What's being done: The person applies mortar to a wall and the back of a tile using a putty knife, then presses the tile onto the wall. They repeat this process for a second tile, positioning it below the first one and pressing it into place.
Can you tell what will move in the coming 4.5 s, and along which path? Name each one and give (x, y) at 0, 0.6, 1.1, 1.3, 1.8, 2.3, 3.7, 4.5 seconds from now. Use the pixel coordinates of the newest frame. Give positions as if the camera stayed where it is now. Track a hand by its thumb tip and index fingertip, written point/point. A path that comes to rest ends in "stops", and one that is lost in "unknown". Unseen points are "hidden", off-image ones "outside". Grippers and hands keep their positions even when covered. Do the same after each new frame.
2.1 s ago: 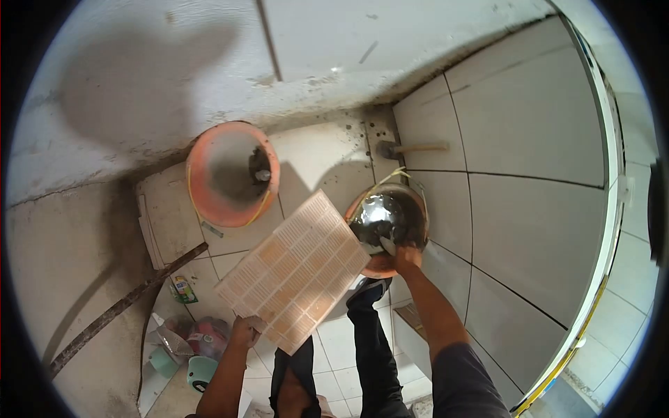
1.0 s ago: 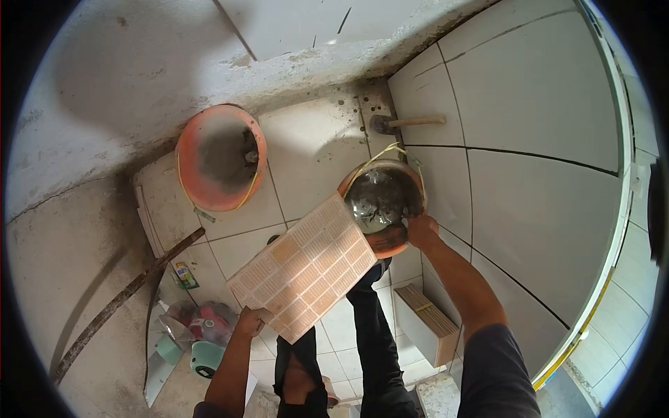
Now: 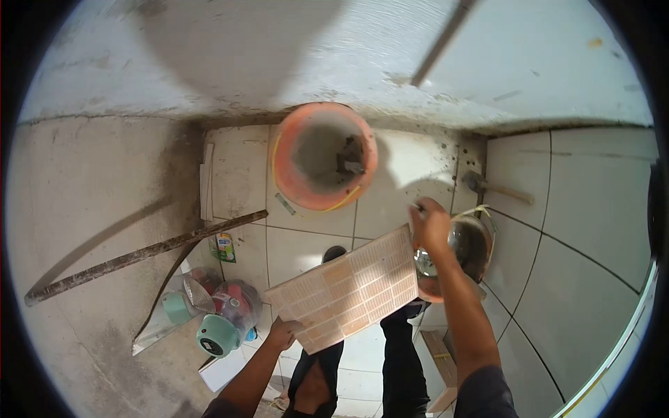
ceramic tile with tan gridded back: (345, 289) (286, 270) (274, 276) (277, 276) (279, 284) (287, 278) (328, 284) (324, 288)
putty knife with black handle: (352, 165) (337, 138) (334, 151) (323, 158) (306, 156) (315, 163) (457, 268) (458, 272)
left hand: (299, 326)/(297, 309) (256, 314)/(254, 298) (243, 319)/(242, 308) (245, 321)/(244, 307) (249, 330)/(248, 313) (257, 323)/(255, 311) (289, 331)/(284, 313) (282, 328)/(278, 312)
right hand: (414, 209)/(418, 205) (341, 141)/(344, 142) (333, 154)/(336, 147) (321, 161)/(326, 153) (310, 166)/(314, 152) (321, 176)/(326, 162) (464, 280)/(470, 270) (466, 280)/(462, 282)

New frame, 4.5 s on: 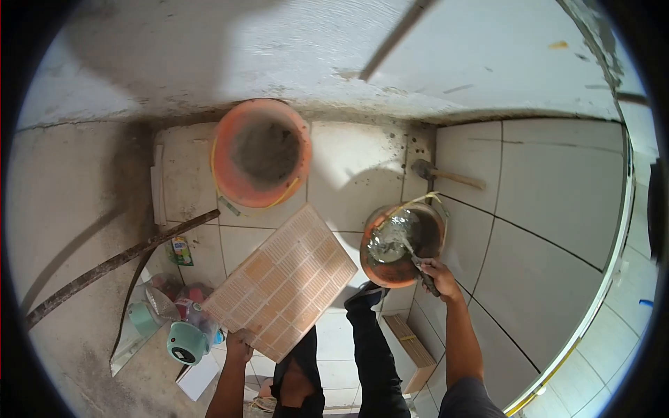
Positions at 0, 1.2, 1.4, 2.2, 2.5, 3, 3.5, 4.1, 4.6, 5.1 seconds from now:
ceramic tile with tan gridded back: (281, 284) (248, 275) (250, 278) (261, 274) (278, 277) (285, 283) (272, 278) (301, 271) (321, 281) (323, 280)
trowel with pale handle: (422, 270) (422, 270) (422, 270) (422, 270) (422, 270) (422, 270) (422, 270) (414, 258) (417, 268) (424, 267)
putty knife with black handle: (413, 258) (269, 155) (268, 158) (405, 234) (413, 250) (421, 257) (283, 167) (276, 140) stops
left hand: (247, 329)/(241, 313) (225, 318)/(223, 302) (228, 323)/(224, 307) (235, 325)/(230, 311) (248, 327)/(244, 315) (256, 333)/(246, 315) (236, 319)/(237, 308) (248, 309)/(251, 301) (271, 306)/(273, 300) (273, 304)/(276, 299)
right hand: (421, 266)/(418, 268) (258, 160)/(257, 150) (258, 165)/(255, 153) (408, 249)/(410, 233) (423, 264)/(427, 253) (430, 260)/(428, 265) (282, 179)/(290, 172) (424, 275)/(440, 255) (423, 286)/(425, 273) (428, 285)/(431, 271)

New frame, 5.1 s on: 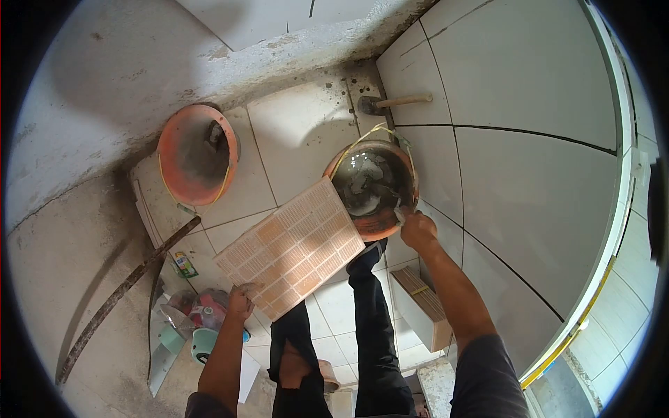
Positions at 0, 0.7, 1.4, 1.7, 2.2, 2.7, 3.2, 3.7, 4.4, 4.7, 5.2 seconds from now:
ceramic tile with tan gridded back: (293, 249) (291, 247) (292, 247) (292, 245) (293, 243) (302, 238) (306, 236) stops
trowel with pale handle: (397, 207) (379, 207) (371, 215) (369, 212) (381, 200) (356, 245) (322, 259) (321, 264) (331, 264) (391, 222) (375, 196)
left hand: (250, 285)/(253, 279) (247, 282)/(249, 280) (245, 284)/(247, 286) (245, 279)/(247, 280) (245, 276)/(249, 275) (260, 265)/(263, 261) (260, 263)/(262, 257) (262, 257)/(261, 249) (260, 256)/(262, 250) (261, 259)/(264, 252) (257, 260)/(262, 257)
right hand: (406, 226)/(406, 209) (392, 219)/(394, 211) (382, 229)/(383, 215) (378, 231)/(379, 218) (391, 229)/(395, 214) (382, 269)/(379, 248) (346, 279)/(336, 263) (346, 285)/(336, 270) (351, 291)/(348, 274) (401, 258)/(404, 241) (379, 208)/(388, 205)

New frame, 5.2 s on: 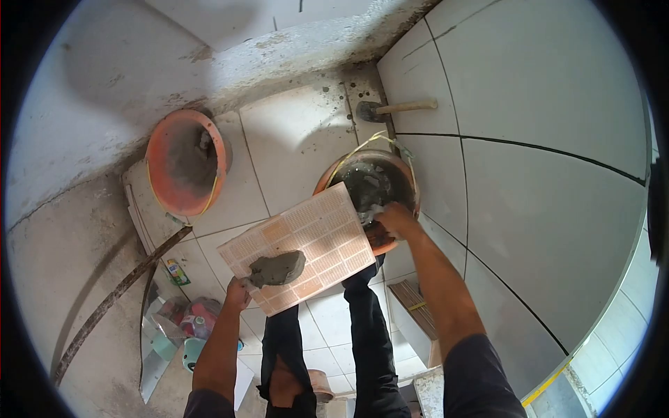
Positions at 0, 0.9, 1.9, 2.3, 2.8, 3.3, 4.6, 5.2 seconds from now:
trowel with pale handle: (373, 209) (378, 203) (311, 281) (314, 290) (344, 290) (325, 278) (377, 227) (373, 332)
right hand: (377, 223)/(386, 219) (387, 230)/(391, 218) (350, 304)/(346, 287) (356, 315)/(347, 297) (379, 324)/(378, 304) (356, 306)/(355, 286) (398, 243)/(395, 242) (323, 282)/(314, 272)

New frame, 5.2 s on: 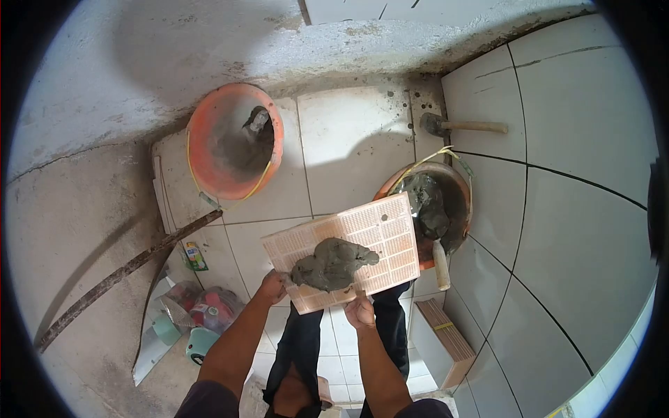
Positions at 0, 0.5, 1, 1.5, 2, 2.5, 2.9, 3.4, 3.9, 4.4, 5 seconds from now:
ceramic tile with tan gridded back: (343, 253) (349, 253) (376, 244) (389, 274) (394, 269) (383, 240) (378, 241) (385, 234) (379, 254) (390, 223) (392, 188)
left hand: (287, 274)/(293, 270) (291, 314)/(296, 292) (291, 349)/(300, 340) (297, 381)/(284, 369) (300, 362)/(299, 351) (254, 302)/(264, 284) (295, 244)/(319, 234) (308, 222)/(329, 213) (316, 212)/(341, 207) (336, 205)/(362, 200) (327, 159)/(364, 155)
right hand: (362, 292)/(353, 280) (388, 293)/(385, 275) (447, 288)/(438, 266) (456, 311)/(445, 290) (463, 302)/(447, 282) (473, 258)/(448, 235) (454, 247)/(437, 230) (445, 232)/(445, 209) (377, 346)/(382, 342) (407, 298)/(405, 298) (410, 263)/(407, 260)

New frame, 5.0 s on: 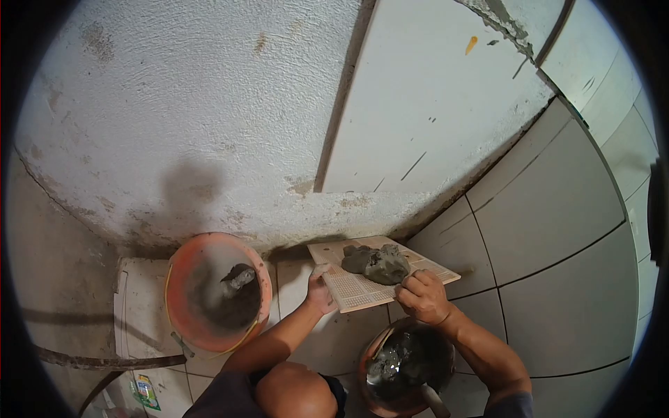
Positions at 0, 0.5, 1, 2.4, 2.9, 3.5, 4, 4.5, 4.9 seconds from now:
ceramic tile with tan gridded back: (376, 269) (370, 250) (372, 232) (364, 222) (367, 224) (365, 230) (367, 226) stops
left hand: (328, 269)/(349, 265) (325, 246)/(347, 242) (347, 247)/(342, 243) (344, 244)/(339, 241) (343, 246)/(341, 249) stops
right hand: (402, 301)/(401, 295) (392, 256)/(389, 251) (379, 227)/(379, 217) (353, 216)/(410, 208) (351, 214)/(409, 206) unknown

